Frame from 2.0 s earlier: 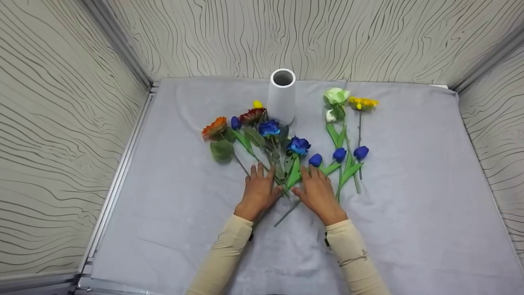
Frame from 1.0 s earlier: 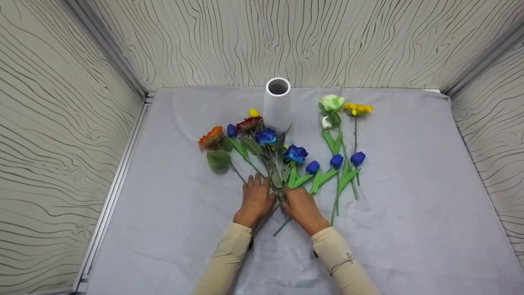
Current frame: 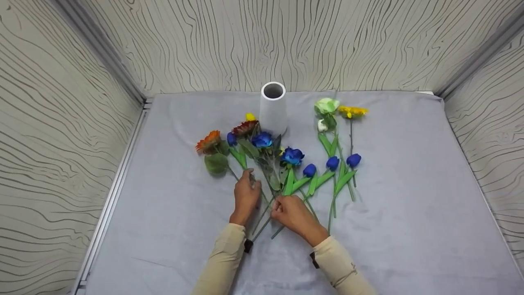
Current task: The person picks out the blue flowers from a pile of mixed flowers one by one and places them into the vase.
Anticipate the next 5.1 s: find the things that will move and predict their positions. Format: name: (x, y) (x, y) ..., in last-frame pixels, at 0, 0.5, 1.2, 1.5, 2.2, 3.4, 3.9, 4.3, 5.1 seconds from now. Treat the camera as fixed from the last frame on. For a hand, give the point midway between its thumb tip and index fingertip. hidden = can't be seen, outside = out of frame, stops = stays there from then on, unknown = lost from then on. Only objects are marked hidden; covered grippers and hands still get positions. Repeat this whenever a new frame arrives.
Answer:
blue tulip: (232, 140) (237, 135) (243, 98) (223, 74) (205, 37) (238, 19) (255, 25) (253, 34) (267, 65)
left hand: (263, 181) (251, 174) (259, 145) (252, 128) (246, 102) (260, 78) (266, 79) (266, 85) (271, 97)
right hand: (281, 219) (282, 230) (281, 205) (287, 188) (288, 148) (287, 111) (284, 105) stops

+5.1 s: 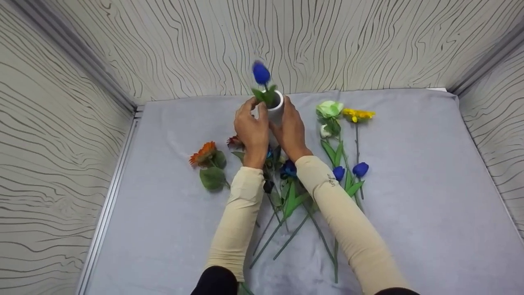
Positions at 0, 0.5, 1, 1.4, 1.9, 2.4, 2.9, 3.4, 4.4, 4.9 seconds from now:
blue rose: (270, 153) (270, 153) (270, 153) (270, 153) (270, 153) (270, 153) (270, 153) (270, 153) (255, 149) (245, 134)
left hand: (267, 108) (270, 112) (269, 117) (268, 129) (273, 156) (272, 169) (273, 175) (274, 175) (268, 174) (260, 157)
right hand: (281, 114) (282, 114) (284, 118) (285, 128) (287, 155) (283, 177) (281, 188) (282, 189) (278, 187) (277, 168)

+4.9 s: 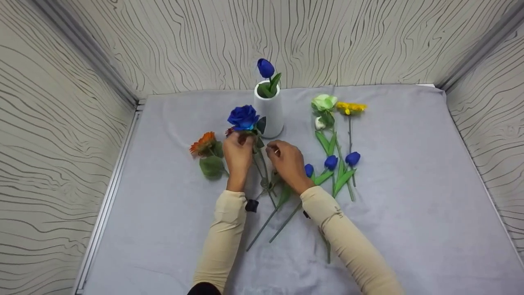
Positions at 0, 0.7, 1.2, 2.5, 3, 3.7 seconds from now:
blue rose: (243, 118) (256, 108) (289, 81) (334, 40) (333, 40) (307, 42)
left hand: (257, 143) (266, 133) (266, 126) (268, 113) (271, 110) (272, 107)
right hand: (273, 154) (272, 148) (293, 125) (311, 74) (309, 70) (295, 75)

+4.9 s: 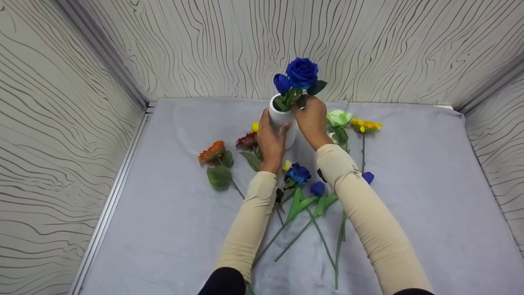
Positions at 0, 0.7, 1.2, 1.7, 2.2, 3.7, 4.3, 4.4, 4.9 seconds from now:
blue rose: (302, 74) (277, 87) stops
blue rose: (298, 175) (298, 175) (298, 175) (298, 175) (298, 175) (300, 171) (301, 163) (300, 162) (289, 149)
left hand: (285, 121) (285, 123) (279, 128) (278, 138) (284, 164) (291, 197) (292, 192) (292, 192) (287, 183)
right hand: (302, 114) (302, 130) (308, 141) (311, 150) (312, 167) (293, 197) (294, 190) (294, 189) (293, 182)

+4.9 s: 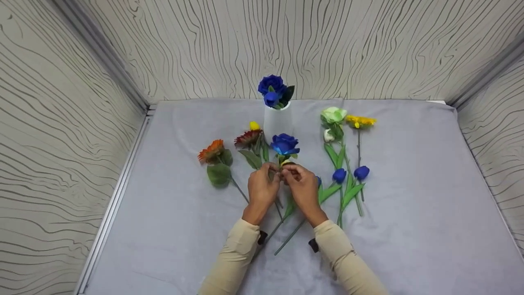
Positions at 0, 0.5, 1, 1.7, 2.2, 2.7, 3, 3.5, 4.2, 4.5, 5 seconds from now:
blue rose: (285, 145) (261, 123) (239, 112) (222, 106) (221, 109) (218, 107) (223, 108) (236, 104) (253, 96) (254, 88) (252, 87)
left hand: (284, 178) (270, 160) (259, 142) (249, 119) (247, 116) (244, 110) (248, 111) (260, 115) (271, 114) (272, 109) (271, 114)
right hand: (290, 176) (295, 167) (293, 147) (290, 132) (289, 123) (287, 116) stops

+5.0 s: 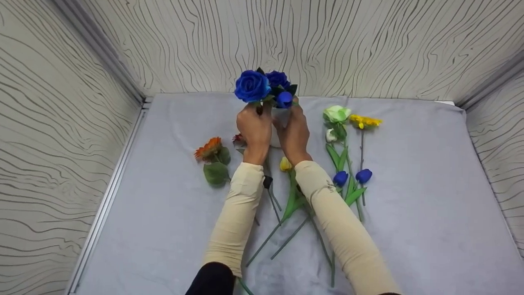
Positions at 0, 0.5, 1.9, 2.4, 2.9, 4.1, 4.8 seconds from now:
left hand: (271, 115) (273, 119) (276, 127) (285, 144) (297, 170) (288, 227) (286, 222)
right hand: (289, 115) (291, 115) (292, 114) (301, 122) (313, 148) (302, 216) (299, 207)

